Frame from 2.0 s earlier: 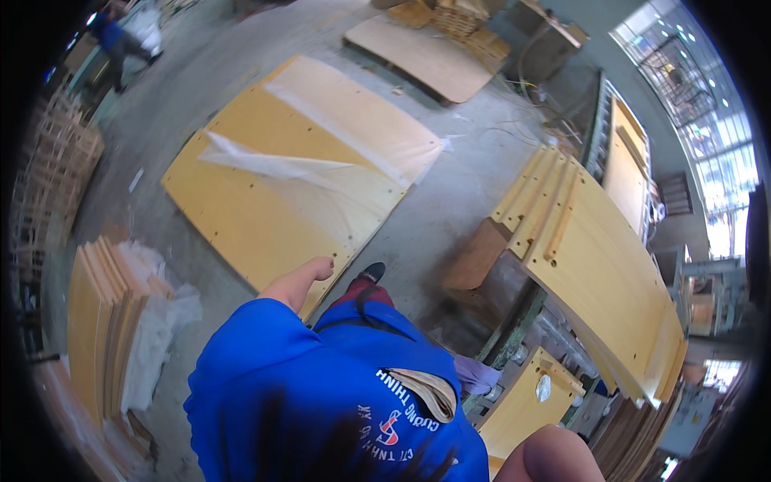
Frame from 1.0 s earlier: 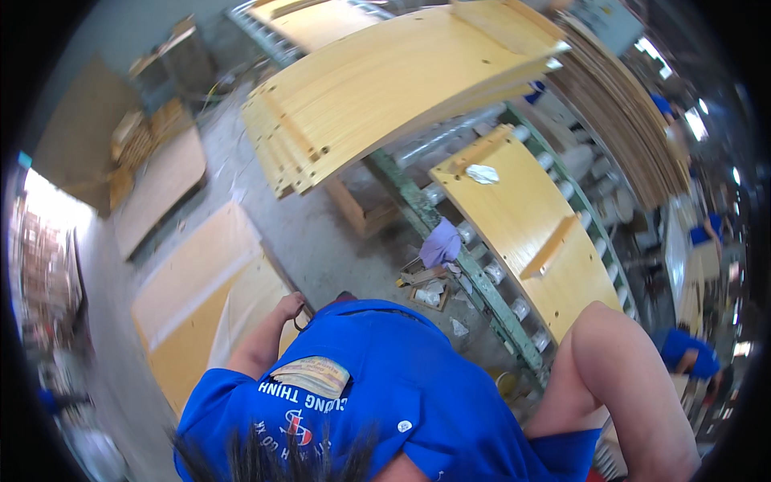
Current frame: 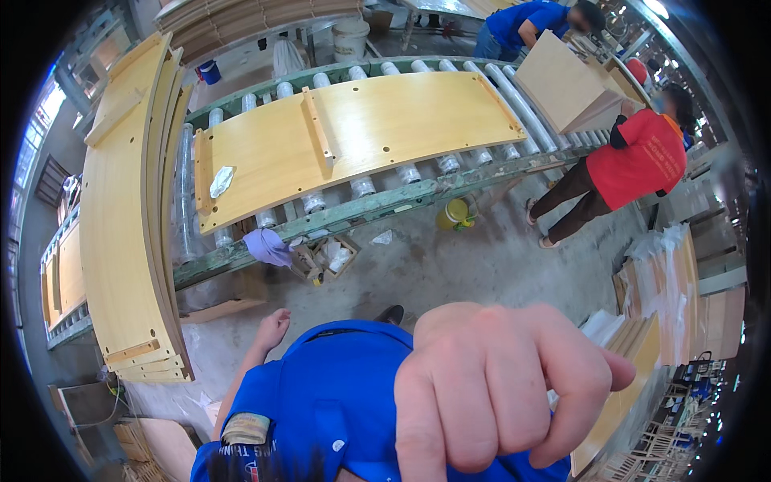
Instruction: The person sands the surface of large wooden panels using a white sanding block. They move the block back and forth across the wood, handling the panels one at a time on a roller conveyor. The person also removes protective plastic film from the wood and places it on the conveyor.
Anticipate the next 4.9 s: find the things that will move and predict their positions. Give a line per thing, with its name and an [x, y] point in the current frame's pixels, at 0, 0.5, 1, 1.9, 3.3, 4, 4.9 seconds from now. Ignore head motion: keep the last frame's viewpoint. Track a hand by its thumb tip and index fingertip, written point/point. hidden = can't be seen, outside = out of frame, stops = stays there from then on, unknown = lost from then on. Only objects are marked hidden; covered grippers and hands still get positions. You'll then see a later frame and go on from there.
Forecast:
white sanding block: [222, 182] [222, 182] [218, 177] [414, 104] [528, 138] [532, 138] [427, 135]
left hand: [288, 319]/[289, 312] [317, 259]/[315, 255] [220, 182]/[211, 192] [411, 117]/[408, 108] [452, 151]/[438, 132] [463, 148]/[452, 130] [371, 250]/[366, 248]
right hand: [641, 360]/[549, 442] [670, 239]/[645, 276] [560, 174]/[534, 188] [457, 135]/[447, 124] [524, 141]/[518, 135] [542, 134]/[520, 132] [426, 135]/[412, 135]

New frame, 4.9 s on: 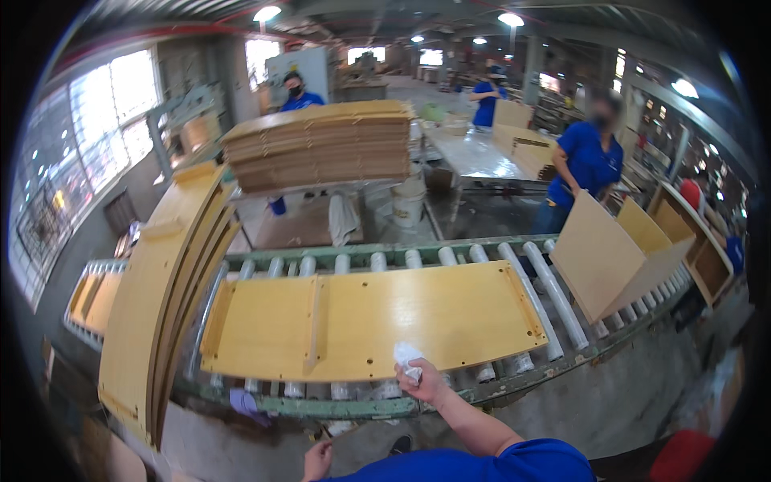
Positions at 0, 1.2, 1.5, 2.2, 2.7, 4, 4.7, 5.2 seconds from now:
white sanding block: [408, 360] [447, 370] [426, 366] [382, 374] [357, 389] [333, 421] [313, 421] [303, 424]
folded wad of tan sandpaper: outside outside outside [278, 459] outside outside hidden hidden
left hand: [332, 445]/[331, 441] [326, 387]/[337, 381] [267, 394]/[288, 384] [189, 435]/[196, 429] [181, 440]/[175, 437] [192, 466]/[199, 458] [177, 456]/[184, 449] [185, 457]/[204, 462]
right hand: [408, 360]/[395, 357] [459, 355]/[433, 354] [436, 352]/[409, 347] [393, 359]/[364, 355] [369, 376]/[342, 371] [344, 412]/[323, 408] [322, 416]/[311, 410] [310, 419]/[300, 412]

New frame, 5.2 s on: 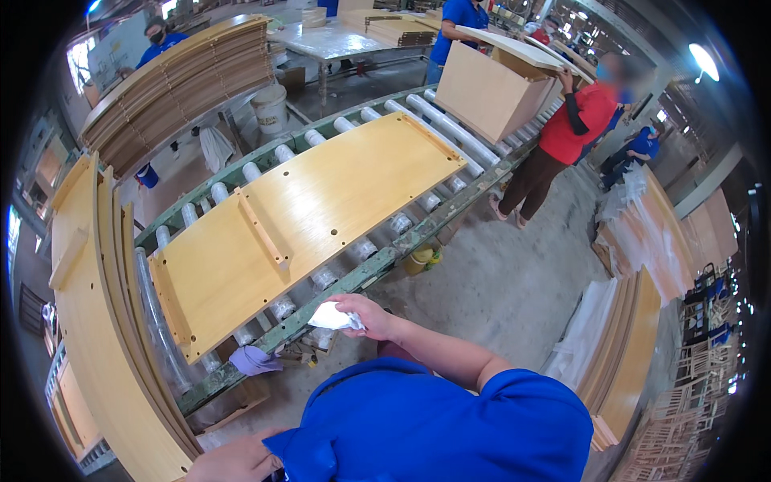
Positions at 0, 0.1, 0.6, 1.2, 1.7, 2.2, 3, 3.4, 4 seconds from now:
white sanding block: [334, 317] [341, 317] [341, 321] [337, 319] [346, 310] [338, 304] [326, 250] [290, 216] [250, 207]
left hand: [278, 458]/[293, 444] [279, 457]/[291, 442] [276, 456]/[275, 446] outside/[276, 481] outside outside/[290, 441] [230, 287]/[221, 282] [238, 282]/[226, 272] [237, 291]/[225, 279]
right hand: [337, 305]/[321, 308] [346, 306]/[329, 310] [346, 309]/[328, 312] [342, 306]/[319, 312] [351, 297]/[328, 305] [351, 291]/[327, 300] [327, 244]/[318, 246] [289, 211]/[285, 212] [246, 205]/[252, 202]

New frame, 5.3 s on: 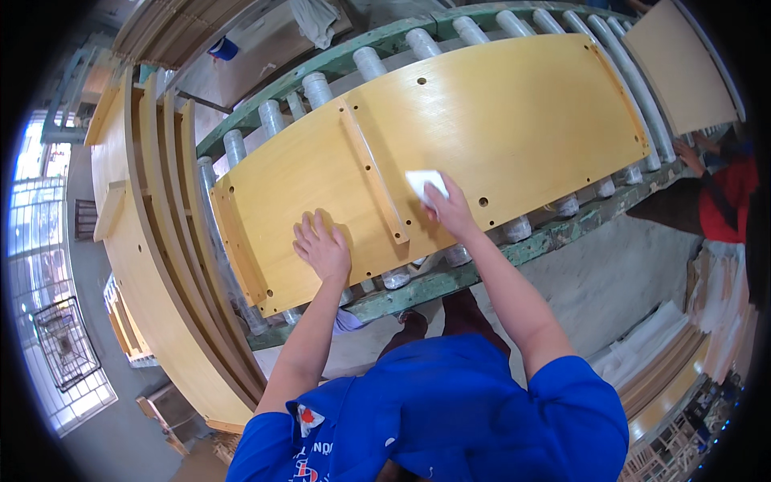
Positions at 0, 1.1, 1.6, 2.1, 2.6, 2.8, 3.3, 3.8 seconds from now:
white sanding block: [425, 186] [374, 102] [399, 156] [425, 218] [432, 226] [437, 234] [307, 191] [255, 294]
right hand: [425, 186]/[421, 182] [365, 99]/[379, 100] [391, 151]/[403, 149] [417, 217]/[426, 213] [421, 227]/[430, 220] [430, 229]/[435, 220] [310, 199]/[296, 183] [252, 305]/[254, 289]

